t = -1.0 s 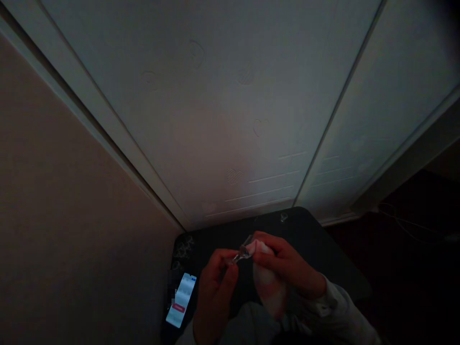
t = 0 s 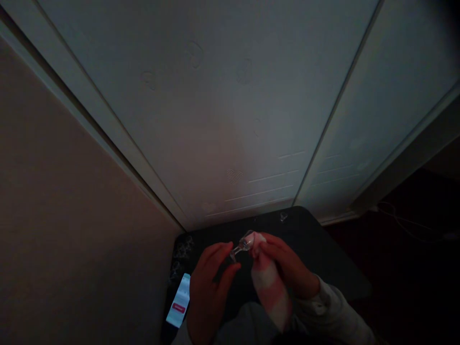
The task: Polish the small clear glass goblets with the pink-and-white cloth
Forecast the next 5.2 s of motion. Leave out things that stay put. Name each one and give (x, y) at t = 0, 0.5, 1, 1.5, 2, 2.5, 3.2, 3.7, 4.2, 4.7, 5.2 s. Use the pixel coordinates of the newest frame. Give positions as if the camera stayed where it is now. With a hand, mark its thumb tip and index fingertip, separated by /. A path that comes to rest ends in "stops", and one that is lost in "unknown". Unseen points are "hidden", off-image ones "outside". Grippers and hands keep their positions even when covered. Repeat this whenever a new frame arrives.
pink-and-white cloth: (268, 277) (260, 268) (259, 269) (258, 261) (256, 259) (253, 257) (249, 246) (250, 238) (250, 256) (253, 260) (254, 260)
left hand: (233, 260)/(233, 246) (237, 260)/(236, 246) (240, 262)/(243, 248) (238, 264)/(251, 250) (239, 263)/(242, 253) (227, 251)/(233, 267) (228, 255)/(233, 254) (234, 260)/(238, 252) (225, 249)/(229, 243) (235, 254)/(237, 243) (236, 259)/(240, 246)
right hand: (257, 243)/(248, 250) (256, 240)/(248, 249) (253, 235)/(249, 244) (253, 234)/(250, 242) (252, 237)/(250, 249) (248, 249)/(244, 253) (250, 251)/(242, 248) (249, 247)/(245, 248) (245, 256)/(241, 249) (248, 251)/(248, 250) (253, 246)/(255, 250)

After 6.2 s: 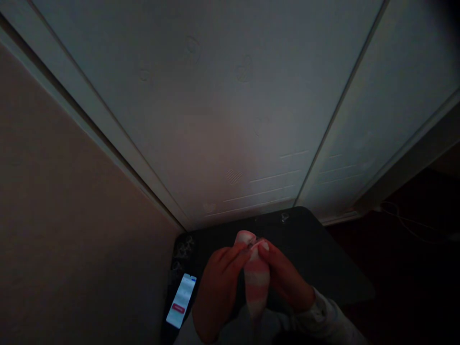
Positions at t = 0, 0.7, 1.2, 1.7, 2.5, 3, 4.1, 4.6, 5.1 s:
small clear glass goblet: (251, 246) (249, 254) (243, 264) (250, 255) (244, 265) (251, 253) (249, 259) (249, 262) (246, 264)
pink-and-white cloth: (255, 270) (255, 265) (251, 259) (257, 268) (253, 265) (259, 270) (258, 273) stops
left hand: (239, 265)/(253, 253) (234, 263)/(236, 249) (226, 254)/(234, 274) (237, 269)/(241, 254) (231, 265)/(235, 272) (237, 271)/(238, 251) (235, 273)/(239, 259) (238, 277)/(235, 262) (236, 276)/(235, 267)
right hand: (259, 245)/(253, 249) (254, 257)/(252, 259) (251, 272)/(248, 270) (260, 257)/(257, 257) (252, 276)/(252, 273) (260, 258)/(258, 258) (259, 262)/(257, 263) (258, 268)/(253, 265) (254, 270)/(250, 269)

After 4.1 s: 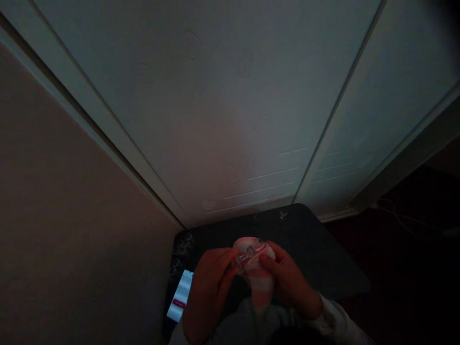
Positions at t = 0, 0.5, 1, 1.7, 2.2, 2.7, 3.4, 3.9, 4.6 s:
small clear glass goblet: (249, 254) (248, 257) (246, 259) (240, 264) (247, 250) (244, 255) (246, 255) (252, 256) (252, 258)
pink-and-white cloth: (257, 267) (257, 266) (255, 268) (249, 262) (254, 260) (253, 257) (253, 254) (256, 253) (257, 256)
left hand: (234, 267)/(238, 253) (237, 271)/(234, 257) (236, 270)/(235, 262) (224, 254)/(227, 279) (235, 268)/(231, 245) (239, 260)/(234, 248) (238, 261)/(237, 254) (242, 270)/(243, 253) (243, 269)/(243, 262)
right hand: (258, 257)/(257, 258) (257, 262)/(253, 260) (253, 264)/(250, 264) (249, 274)/(245, 277) (254, 256)/(251, 257) (251, 263)/(250, 264) (248, 263)/(252, 261) (251, 261)/(259, 261) (252, 264)/(260, 265)

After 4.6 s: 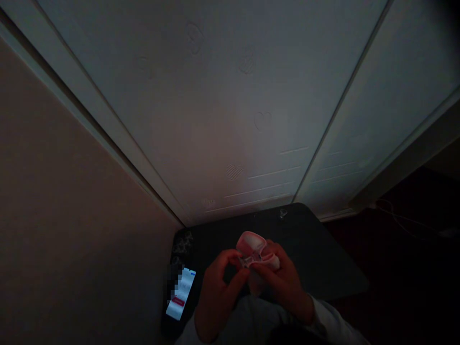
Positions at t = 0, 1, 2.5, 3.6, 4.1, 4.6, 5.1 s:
left hand: (243, 269)/(243, 261) (243, 270)/(243, 255) (244, 271)/(243, 260) (243, 271)/(243, 258) (239, 263)/(243, 254) (243, 268)/(243, 252) (239, 261)/(245, 272)

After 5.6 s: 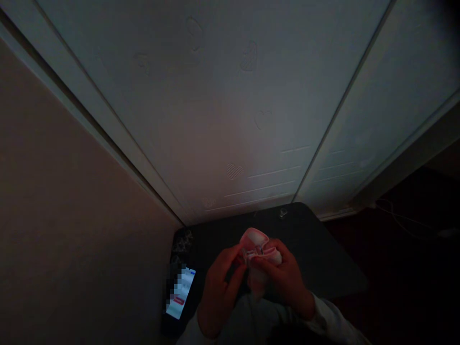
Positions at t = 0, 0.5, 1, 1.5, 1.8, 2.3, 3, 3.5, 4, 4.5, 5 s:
small clear glass goblet: (254, 253) (254, 255) (252, 252) (252, 254) (251, 256) (248, 259) (247, 264) (253, 255) (249, 264) (253, 256) (249, 260)
left hand: (241, 265)/(244, 249) (241, 267)/(242, 251) (238, 265)/(245, 248) (236, 265)/(240, 248) (238, 264)/(240, 249) (236, 262)/(239, 257) (229, 253)/(240, 267) (243, 270)/(243, 255) (237, 259)/(243, 276) (243, 269)/(243, 253) (238, 267)/(239, 258)
right hand: (253, 258)/(263, 257) (253, 260)/(263, 258) (253, 257)/(262, 257) (251, 261)/(260, 259) (252, 261)/(260, 260) (251, 263)/(258, 265) (249, 267)/(258, 270) (251, 261)/(259, 260) (250, 267)/(260, 272) (250, 262)/(260, 261) (249, 265)/(259, 266)

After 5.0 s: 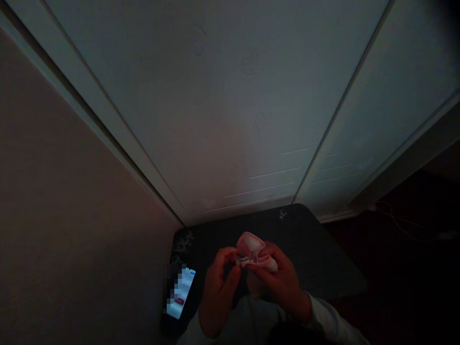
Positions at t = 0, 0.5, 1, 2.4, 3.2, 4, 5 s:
pink-and-white cloth: (256, 256) (258, 259) (259, 261) (255, 259) (261, 275) (259, 267) (256, 260)
left hand: (238, 265)/(239, 257) (241, 265)/(241, 252) (241, 269)/(241, 256) (232, 253)/(239, 284) (242, 267)/(245, 249) (240, 264)/(237, 253) (235, 256)/(238, 283)
right hand: (248, 263)/(259, 264) (251, 258)/(261, 259) (250, 261)/(261, 259) (248, 268)/(256, 269) (252, 254)/(249, 250) (250, 258)/(252, 258) (248, 267)/(256, 269)

